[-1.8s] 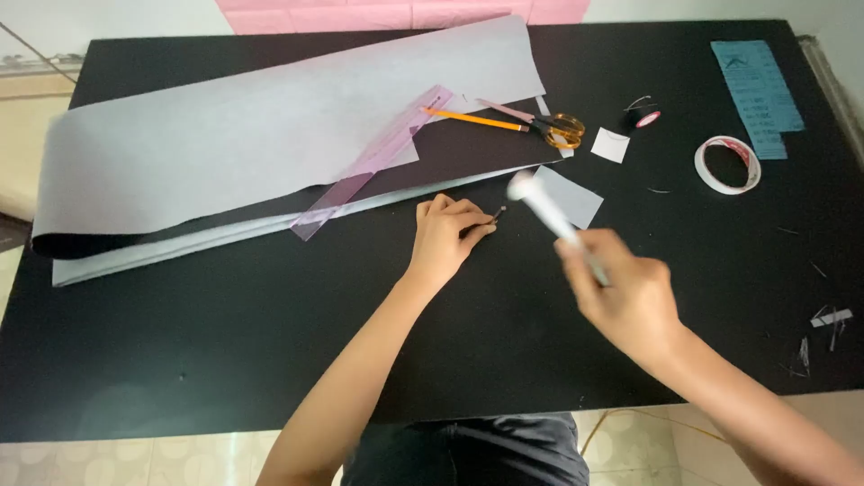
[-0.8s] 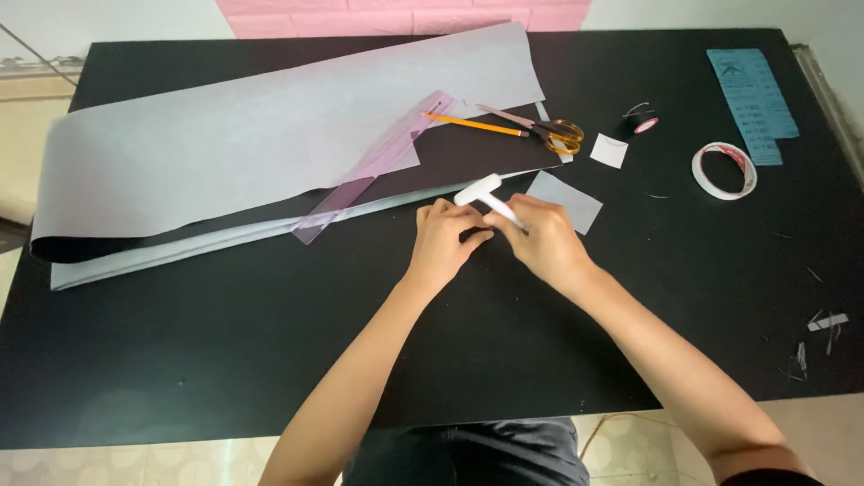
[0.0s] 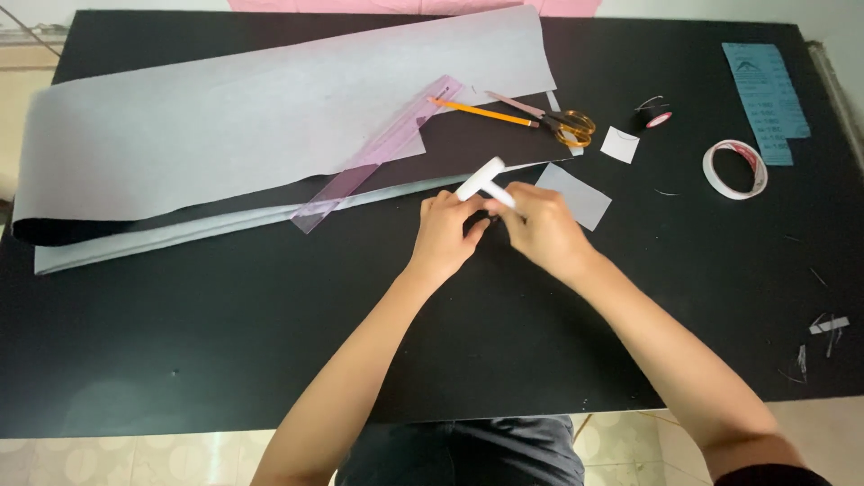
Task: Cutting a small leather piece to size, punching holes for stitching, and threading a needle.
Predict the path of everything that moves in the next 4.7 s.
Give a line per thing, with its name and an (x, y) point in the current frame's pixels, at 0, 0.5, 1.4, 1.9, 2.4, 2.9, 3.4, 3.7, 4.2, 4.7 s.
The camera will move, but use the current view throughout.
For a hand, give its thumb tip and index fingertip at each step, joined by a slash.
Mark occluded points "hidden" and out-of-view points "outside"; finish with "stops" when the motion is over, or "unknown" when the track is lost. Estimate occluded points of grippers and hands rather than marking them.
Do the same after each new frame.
white mallet: (494, 189) (541, 180) (510, 231) (489, 201) (503, 191) (503, 188) (593, 191) (601, 183) (579, 186) (565, 194)
metal pronged stitching punch: (493, 219) (507, 217) hidden hidden hidden hidden (520, 202) stops
left hand: (485, 222)/(491, 210) (486, 222)/(495, 210) (485, 223)/(494, 212) (486, 222)/(493, 212) (485, 224)/(494, 214) (511, 219)/(510, 215) (515, 219)/(518, 214) stops
right hand: (490, 201)/(502, 218) (523, 202)/(523, 214) (517, 228)/(513, 222) (509, 204)/(513, 208) (508, 202)/(513, 208) (510, 203)/(517, 207) (610, 224)/(600, 204) (615, 216)/(606, 195) (600, 226)/(590, 202) (587, 232)/(582, 208)

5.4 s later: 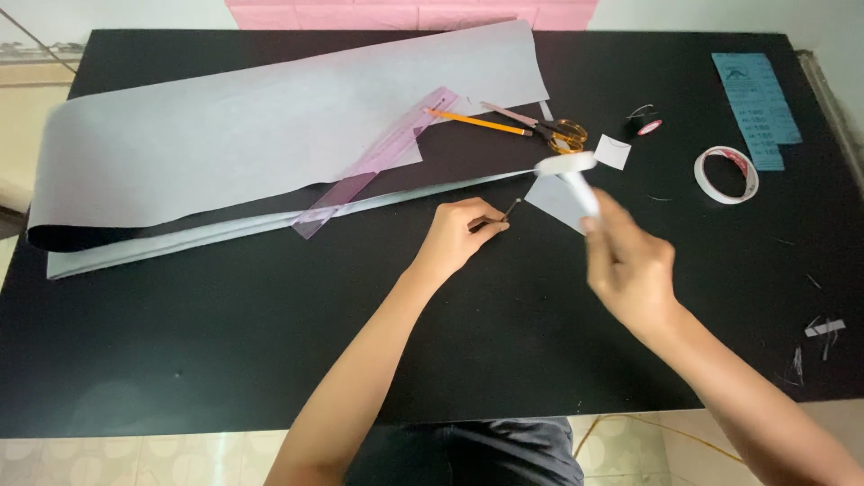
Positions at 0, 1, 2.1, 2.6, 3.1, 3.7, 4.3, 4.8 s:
white mallet: (578, 185) (576, 190) (507, 198) (507, 199) (481, 220) (477, 215) (611, 207) (637, 270)
metal pronged stitching punch: (512, 209) (511, 208) (502, 215) (501, 220) hidden hidden (542, 216) (564, 234)
left hand: (506, 223)/(509, 216) (505, 224)/(508, 217) (505, 226)/(506, 217) (456, 185)/(469, 173) (399, 185)/(408, 158) (449, 231)/(457, 239) (488, 200)/(486, 211) (480, 189)/(513, 181)
right hand: (590, 229)/(585, 202) (596, 230)/(590, 204) (503, 204)/(506, 207) (517, 208)/(512, 212) (496, 213)/(493, 221) (494, 210)/(493, 217) (589, 195)/(554, 216) (608, 240)/(562, 228)

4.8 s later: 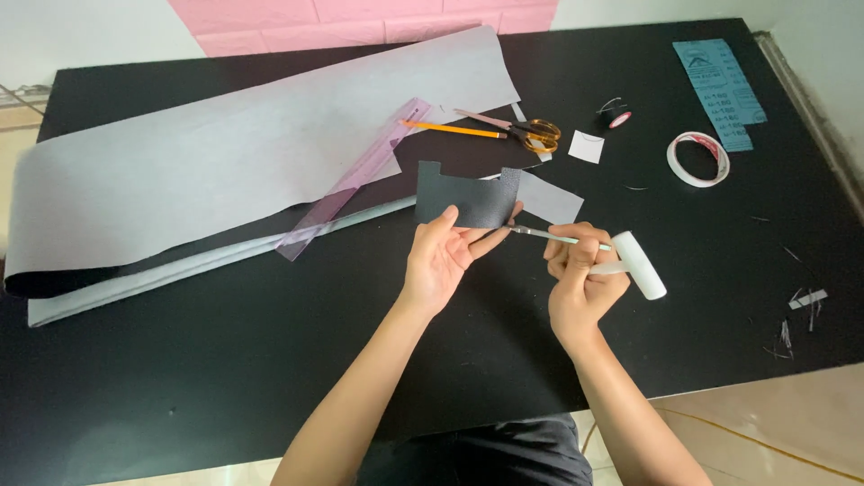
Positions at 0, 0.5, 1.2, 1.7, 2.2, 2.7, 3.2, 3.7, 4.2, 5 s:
white mallet: (625, 266) (549, 335) (521, 338) (553, 340) (574, 364) (605, 416) (613, 428) (609, 428) (691, 433) (775, 246)
metal pronged stitching punch: (551, 236) (532, 252) (521, 251) (535, 248) (546, 245) (602, 287) (609, 300) (604, 300) (602, 321) (653, 242)
black notched leather piece: (466, 197) (456, 213) (451, 215) (445, 211) (452, 187) (490, 181) (490, 203) (487, 226) (491, 161) (539, 149)
left hand: (463, 201)/(495, 191) (513, 207)/(514, 203) (514, 213)/(517, 191) (521, 203)/(522, 181) (536, 191)/(536, 166) (571, 218)/(557, 172) (580, 236)/(559, 189) (565, 253)/(557, 217) (551, 201)/(541, 183) (571, 214)/(564, 217)
right hand: (594, 239)/(548, 231) (548, 271)/(534, 254) (520, 270)/(513, 251) (553, 260)/(531, 245) (571, 283)/(554, 252) (604, 346)/(615, 305) (607, 355)/(622, 319) (600, 350)/(614, 317) (708, 353)/(622, 326) (605, 225)/(592, 208)

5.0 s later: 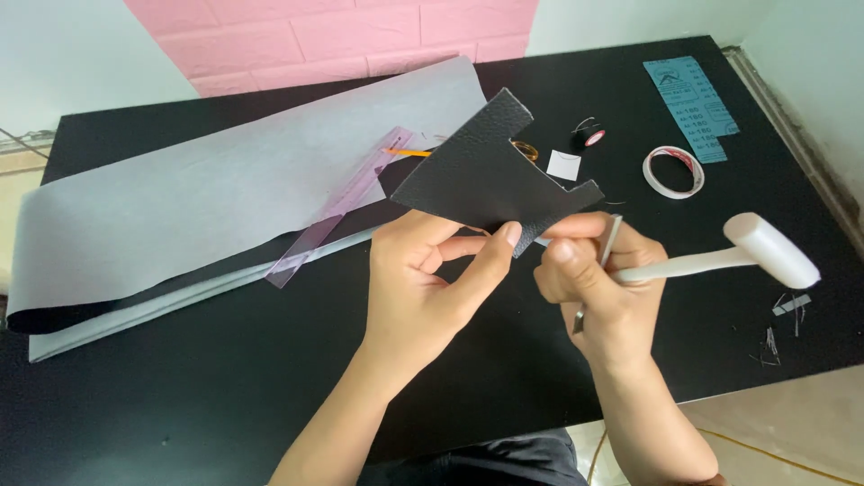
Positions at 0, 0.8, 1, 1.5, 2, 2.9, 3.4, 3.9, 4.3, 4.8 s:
white mallet: (709, 259) (669, 265) (671, 265) (669, 263) (689, 276) (727, 274) (729, 274) (724, 274) (636, 190) (580, 192)
metal pronged stitching punch: (602, 259) (579, 282) (579, 282) (578, 280) (591, 287) (613, 281) (615, 281) (614, 281) (582, 257) (601, 182)
black notched leather piece: (489, 178) (509, 191) (511, 191) (513, 194) (489, 191) (500, 198) (498, 198) (499, 200) (486, 267) (414, 203)
left hand: (516, 238)/(512, 240) (490, 217)/(510, 187) (494, 219)/(512, 182) (496, 225)/(514, 198) (472, 213)/(469, 247) (484, 229)/(489, 215) (485, 229)/(490, 206) (483, 231)/(483, 224) (488, 277)/(479, 296) (422, 214)/(413, 204)
right hand: (557, 245)/(545, 229) (543, 269)/(544, 288) (545, 270)/(544, 286) (541, 266)/(540, 279) (552, 269)/(545, 278) (582, 256)/(570, 252) (584, 254)/(572, 251) (584, 254)/(571, 249) (596, 178)/(561, 168) (587, 202)/(604, 189)

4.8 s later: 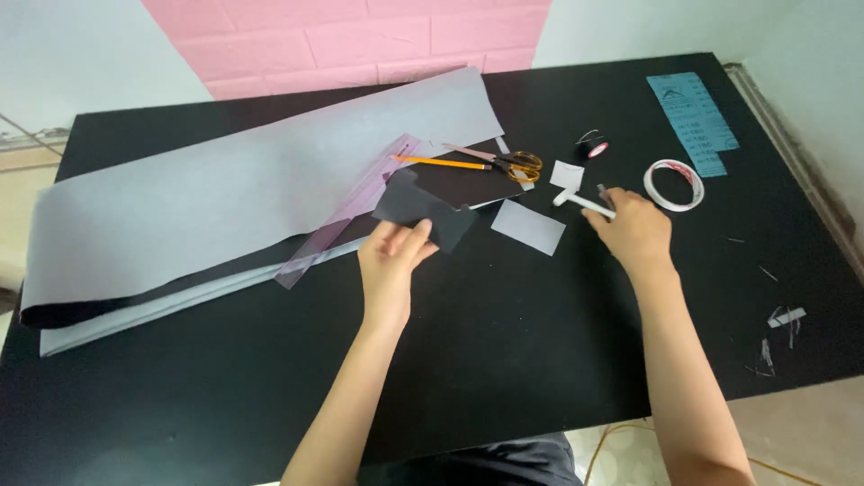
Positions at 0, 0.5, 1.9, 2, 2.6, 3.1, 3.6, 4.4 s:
white mallet: (583, 203) (575, 194) (652, 211) (652, 213) (652, 221) stops
black notched leather piece: (424, 211) (423, 227) (423, 225) (420, 223) (412, 216) (437, 223) (442, 236) (425, 226)
light gray rectangular leather piece: (528, 227) (528, 227) (528, 227) (528, 227) (525, 223) (514, 220) (433, 197) (412, 184)
left hand: (432, 222)/(422, 211) (421, 229)/(416, 241) (422, 230)/(406, 227) (425, 231)/(420, 224) (413, 229)/(409, 218) (436, 238)/(428, 219) (428, 232)/(426, 225) (409, 226)/(401, 217)
right hand: (590, 212)/(606, 200) (572, 221)/(581, 206) (656, 232)/(653, 248) (655, 230)/(660, 237) (534, 245)/(550, 222) (522, 246)/(538, 211) (452, 211)/(441, 195) (454, 216)/(456, 212)

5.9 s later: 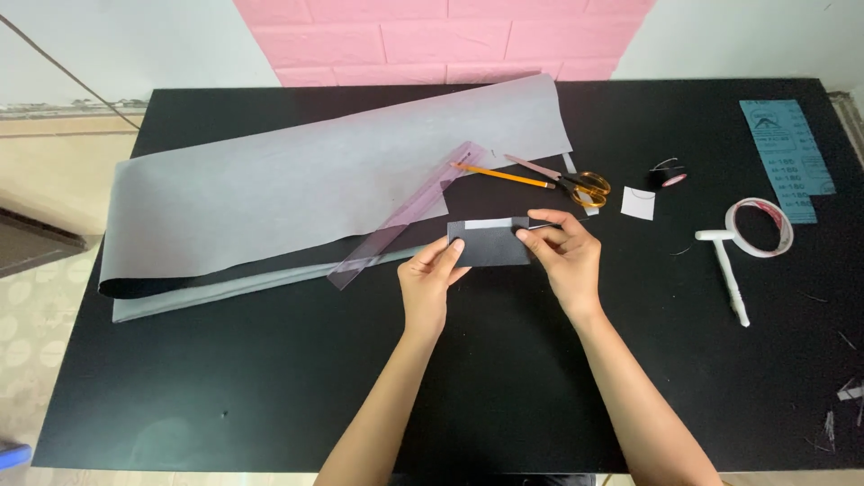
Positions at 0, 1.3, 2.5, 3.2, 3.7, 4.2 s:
black notched leather piece: (489, 246) (484, 243) (486, 246) (492, 237) (466, 199) (448, 194)
light gray rectangular leather piece: (489, 224) (484, 223) (488, 227) (522, 227) (506, 201) (482, 194)
left hand: (461, 244)/(457, 230) (454, 239)/(452, 232) (464, 244)/(461, 237) (468, 228)/(464, 222) (506, 232)/(504, 234) (492, 219)/(489, 213)
right hand: (519, 233)/(528, 215) (516, 237)/(514, 230) (516, 233)/(519, 227) (540, 256)/(540, 250) (545, 220)/(538, 218) (573, 198)/(579, 183)

